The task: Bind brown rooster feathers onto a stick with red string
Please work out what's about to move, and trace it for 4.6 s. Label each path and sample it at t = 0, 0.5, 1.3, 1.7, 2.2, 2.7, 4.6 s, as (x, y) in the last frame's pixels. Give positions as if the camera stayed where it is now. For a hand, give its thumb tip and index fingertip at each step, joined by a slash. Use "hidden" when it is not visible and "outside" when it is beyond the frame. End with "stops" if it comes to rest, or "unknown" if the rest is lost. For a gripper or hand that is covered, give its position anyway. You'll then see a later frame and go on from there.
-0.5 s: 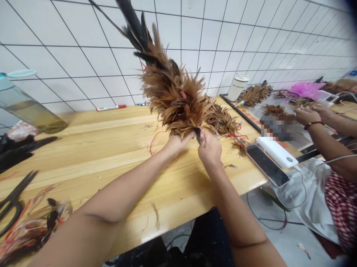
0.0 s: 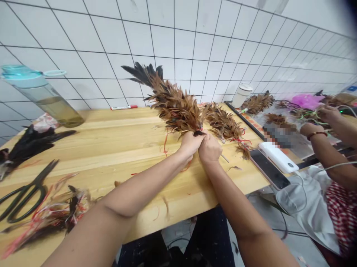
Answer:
brown and black feather duster on a stick: (175, 105) (184, 91) (191, 95) (189, 98) (202, 98) (218, 95) (209, 108)
red binding string: (166, 144) (181, 159) (200, 134) (207, 136) (205, 134) (208, 138) (211, 142)
left hand: (205, 132)/(204, 137) (204, 133)/(197, 140) (208, 134)/(204, 138) (207, 134)/(205, 135) (203, 135)/(203, 138) (200, 137)/(203, 138) (211, 147)/(216, 142)
right hand: (204, 136)/(202, 138) (199, 137)/(196, 141) unknown

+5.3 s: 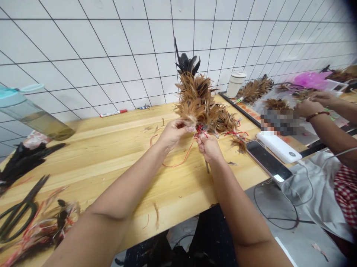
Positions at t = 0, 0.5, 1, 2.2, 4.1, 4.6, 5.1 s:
brown and black feather duster on a stick: (195, 98) (188, 94) (187, 89) (187, 77) (170, 108) (167, 112) (167, 109)
red binding string: (187, 154) (186, 155) (198, 134) (195, 133) hidden (182, 159) (184, 158)
left hand: (195, 128)/(190, 126) (199, 130)/(195, 134) stops

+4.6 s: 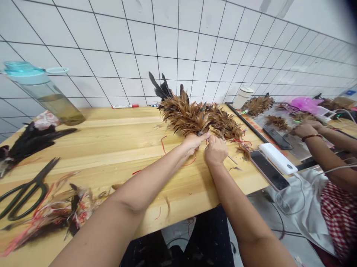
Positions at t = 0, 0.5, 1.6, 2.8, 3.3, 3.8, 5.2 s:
brown and black feather duster on a stick: (184, 113) (185, 111) (207, 87) (193, 92) (208, 95) (193, 95) (225, 103)
red binding string: (193, 159) (195, 159) (192, 150) (194, 152) (218, 138) hidden (216, 138)
left hand: (214, 133)/(203, 140) (213, 134)/(204, 138) (214, 135)/(210, 129) (210, 140)/(209, 138) (220, 138)/(214, 136) unknown

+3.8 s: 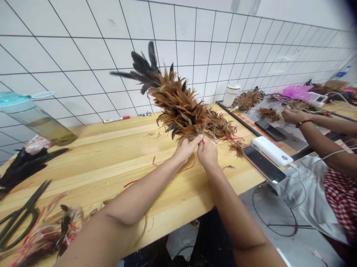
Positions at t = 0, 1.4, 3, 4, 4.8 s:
brown and black feather duster on a stick: (176, 100) (207, 103) (201, 102) (205, 103) (197, 106)
red binding string: hidden (205, 139) (208, 140) (199, 147) (204, 142)
right hand: (199, 141)/(198, 143) (207, 133)/(211, 140) (209, 134)/(210, 142) (210, 133)/(212, 142) (204, 135)/(206, 143)

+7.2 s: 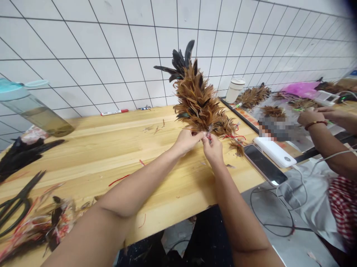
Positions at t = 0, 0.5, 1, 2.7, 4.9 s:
brown and black feather duster on a stick: (196, 98) (214, 97) (202, 97) (215, 90) (166, 91)
red binding string: (208, 136) (208, 135) (208, 134) (212, 136) (187, 147)
left hand: (205, 132)/(204, 132) (207, 132)/(201, 134) (208, 133)/(204, 133) (207, 137)/(206, 143) (187, 139)/(190, 141)
right hand: (203, 136)/(205, 140) (215, 128)/(214, 139) (212, 130)/(207, 139) (213, 135)/(209, 136) (193, 141)/(189, 146)

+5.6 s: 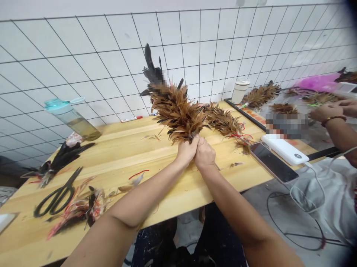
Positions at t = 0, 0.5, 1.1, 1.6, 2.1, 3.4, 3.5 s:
brown and black feather duster on a stick: (174, 110) (177, 104) (201, 102) (164, 103) (172, 103) (210, 97) (208, 96)
red binding string: (192, 145) (192, 144) (202, 137) hidden hidden (216, 127) (216, 127)
left hand: (197, 135)/(199, 142) (192, 139)/(191, 147) (196, 140)/(196, 145) (203, 136)/(201, 135) unknown
right hand: (199, 141)/(198, 143) (194, 143)/(188, 151) (204, 131)/(203, 143) (199, 139)/(198, 143) (192, 138)/(189, 144) (217, 126)/(221, 135) (216, 127)/(220, 135)

